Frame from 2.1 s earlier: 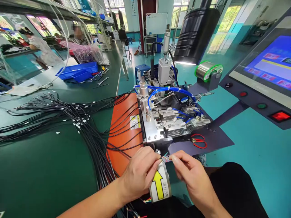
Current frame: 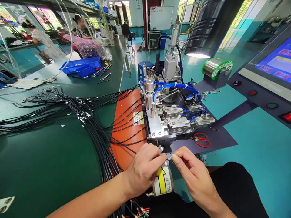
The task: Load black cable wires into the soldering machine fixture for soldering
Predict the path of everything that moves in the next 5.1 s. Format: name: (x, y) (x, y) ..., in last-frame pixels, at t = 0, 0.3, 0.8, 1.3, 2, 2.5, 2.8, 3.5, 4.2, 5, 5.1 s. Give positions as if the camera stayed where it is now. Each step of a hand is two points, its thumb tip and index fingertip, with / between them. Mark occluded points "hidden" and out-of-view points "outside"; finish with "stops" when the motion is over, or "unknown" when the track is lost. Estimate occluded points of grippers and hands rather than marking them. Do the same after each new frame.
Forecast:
black cable with colored wire ends: (168, 157) (168, 159) (167, 159) (166, 160) (166, 159) (167, 158) (168, 158) (169, 157) (167, 156) (163, 149) (164, 150)
left hand: (161, 161)/(167, 162) (162, 162)/(166, 161) (162, 163)/(161, 166) (163, 165)/(160, 166) (161, 161)/(164, 163) (164, 162)/(163, 165) (165, 161)/(165, 164) (165, 160)/(165, 164) (164, 159)/(164, 164) (160, 152)/(162, 158) (160, 153)/(163, 158)
right hand: (175, 157)/(174, 166) (174, 158)/(174, 168) (173, 158)/(171, 163) (173, 162)/(170, 163) (177, 154)/(170, 152) (174, 156)/(171, 161) (175, 153)/(170, 155) (175, 153)/(172, 161) (174, 153)/(171, 157) (170, 155)/(167, 156) (170, 151)/(168, 155)

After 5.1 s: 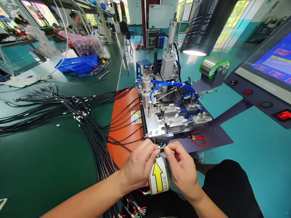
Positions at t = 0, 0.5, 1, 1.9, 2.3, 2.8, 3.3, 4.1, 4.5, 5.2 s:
left hand: (157, 151)/(160, 157) (160, 155)/(162, 159) (160, 156)/(162, 160) (147, 154)/(158, 150) (148, 153)/(157, 148) (148, 152)/(156, 148) (148, 152)/(157, 149) (148, 153)/(156, 149) (150, 154)/(156, 150) (151, 155)/(156, 149)
right hand: (167, 149)/(165, 154) (171, 149)/(169, 156) (170, 149)/(167, 156) (165, 145)/(163, 151) (164, 144)/(162, 150) (164, 144)/(162, 150) (163, 145)/(163, 151) (163, 145)/(163, 151) (163, 144)/(162, 152) (163, 148)/(163, 154)

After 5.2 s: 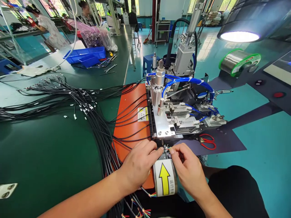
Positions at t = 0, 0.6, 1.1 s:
right hand: (171, 149)/(171, 156) (169, 145)/(168, 148) (170, 145)/(169, 151)

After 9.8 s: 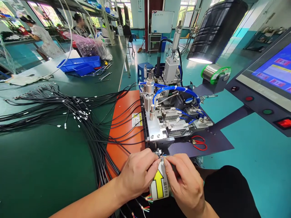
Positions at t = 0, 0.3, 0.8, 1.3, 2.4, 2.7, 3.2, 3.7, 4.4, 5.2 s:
black cable with colored wire ends: (162, 157) (161, 158) (162, 157) (161, 154) (159, 152) stops
left hand: (158, 161)/(158, 166) (157, 161)/(158, 165) (158, 162)/(159, 166) (154, 160)/(160, 156) (149, 157)/(157, 155) (148, 158)/(157, 155) (148, 158)/(157, 155) (148, 157)/(157, 155) (149, 159)/(157, 158) (149, 159)/(157, 157)
right hand: (168, 165)/(164, 162) (167, 163)/(164, 164) (166, 152)/(165, 162) (165, 150)/(164, 158) (163, 148)/(162, 155) (163, 148)/(162, 155) (163, 148)/(162, 156) (163, 149)/(162, 156) (164, 149)/(162, 156) (165, 151)/(164, 158)

